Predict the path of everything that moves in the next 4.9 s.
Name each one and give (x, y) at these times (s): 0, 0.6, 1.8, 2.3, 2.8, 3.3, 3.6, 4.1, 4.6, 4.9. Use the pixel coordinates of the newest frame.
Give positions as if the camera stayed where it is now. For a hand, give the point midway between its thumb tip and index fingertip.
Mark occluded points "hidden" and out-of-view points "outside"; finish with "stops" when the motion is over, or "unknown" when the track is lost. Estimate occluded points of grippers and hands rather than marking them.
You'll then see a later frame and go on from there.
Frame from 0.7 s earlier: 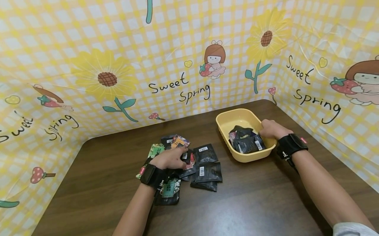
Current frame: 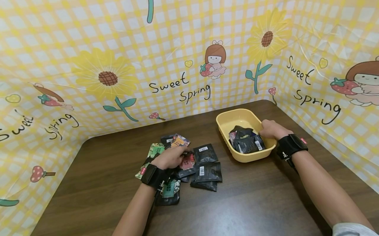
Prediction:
black sachet with white label: (184, 153) (187, 150) (247, 140) (253, 141) (254, 143) (249, 142) stops
left hand: (183, 152) (183, 148) (240, 136) (248, 133) (251, 139) (238, 134) (220, 132) (206, 148) (206, 153) (206, 151)

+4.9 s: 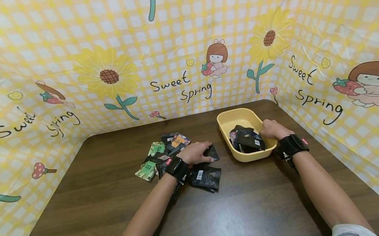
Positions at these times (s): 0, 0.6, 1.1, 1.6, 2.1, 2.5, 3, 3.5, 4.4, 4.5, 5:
black sachet with red front: (210, 153) (210, 152) (209, 150) (209, 142) (223, 124) (244, 126) (249, 136) stops
black sachet with barcode: (207, 176) (207, 176) (207, 176) (207, 176) (207, 176) (207, 176) (207, 176) (207, 176) (215, 177) stops
left hand: (207, 150) (205, 148) (203, 149) (206, 139) (217, 123) (237, 126) (246, 138) (231, 142) (208, 178) stops

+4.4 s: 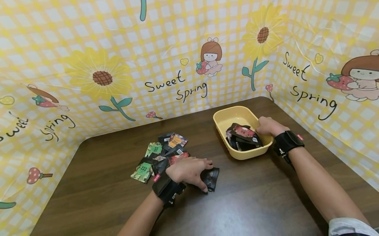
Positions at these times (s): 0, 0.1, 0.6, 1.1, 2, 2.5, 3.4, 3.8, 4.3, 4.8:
black sachet with barcode: (208, 177) (209, 177) (208, 176) (209, 172) (232, 131) (241, 123) (234, 123) stops
left hand: (205, 177) (205, 178) (205, 176) (205, 169) (226, 130) (236, 124) (231, 133) (221, 148) (209, 170) (203, 180)

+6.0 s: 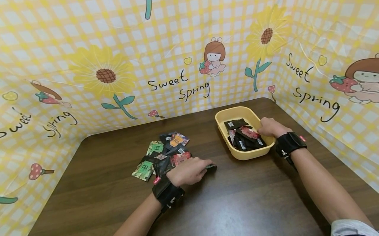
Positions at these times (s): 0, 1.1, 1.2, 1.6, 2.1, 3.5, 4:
black sachet with barcode: (208, 168) (235, 129) (240, 126) (243, 125) (243, 130) (240, 127) (240, 127)
black sachet with red front: (181, 159) (181, 159) (181, 159) (181, 159) (181, 159) (189, 159) (189, 158)
left hand: (204, 167) (228, 130) (231, 127) (234, 123) (239, 127) (189, 156) (188, 157)

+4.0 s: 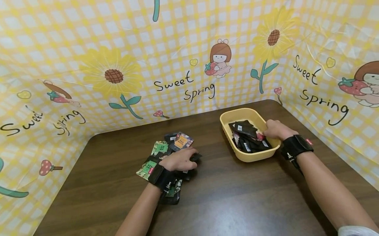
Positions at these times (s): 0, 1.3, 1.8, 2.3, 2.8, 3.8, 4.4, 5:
black sachet with red front: (193, 158) (218, 136) (256, 137) (260, 144) stops
black sachet with orange label: (182, 141) (182, 141) (182, 141) (182, 141) (182, 141) hidden (189, 140) (190, 139)
left hand: (192, 158) (213, 134) (248, 136) (259, 143) (254, 139) (192, 130) (185, 140) (185, 136)

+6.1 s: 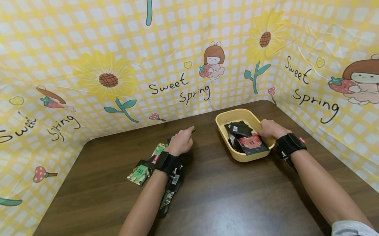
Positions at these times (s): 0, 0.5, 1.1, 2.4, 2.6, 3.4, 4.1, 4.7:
black sachet with orange label: (192, 130) (223, 124) (248, 132) stops
black sachet with barcode: (181, 158) (181, 158) (181, 158) (181, 158) (181, 158) (186, 157) (186, 158) (189, 156)
left hand: (187, 131) (214, 125) (243, 130) (228, 133) (218, 136) (184, 159) (183, 158) (184, 155)

